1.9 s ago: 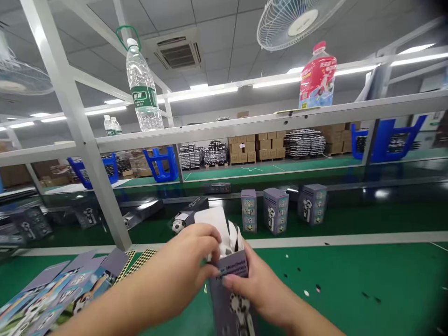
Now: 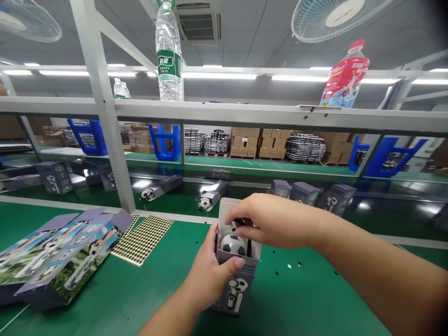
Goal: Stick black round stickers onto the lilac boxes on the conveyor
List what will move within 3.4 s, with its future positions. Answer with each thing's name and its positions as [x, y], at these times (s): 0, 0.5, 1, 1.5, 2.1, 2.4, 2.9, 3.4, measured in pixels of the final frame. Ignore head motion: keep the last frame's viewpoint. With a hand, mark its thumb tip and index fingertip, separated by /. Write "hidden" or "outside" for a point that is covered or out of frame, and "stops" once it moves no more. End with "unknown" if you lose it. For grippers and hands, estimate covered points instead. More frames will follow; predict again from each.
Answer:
lilac handheld fan box: [235, 276] [237, 276] [238, 276] [239, 278] [239, 275] [236, 275] [236, 287] [239, 291]
right hand: [241, 232]/[229, 232] [263, 220]/[255, 212] [256, 216]/[254, 217] [247, 217]/[242, 223] [244, 241]/[241, 229] [257, 268]/[242, 250] [245, 260]/[238, 246] [248, 263]/[238, 250]

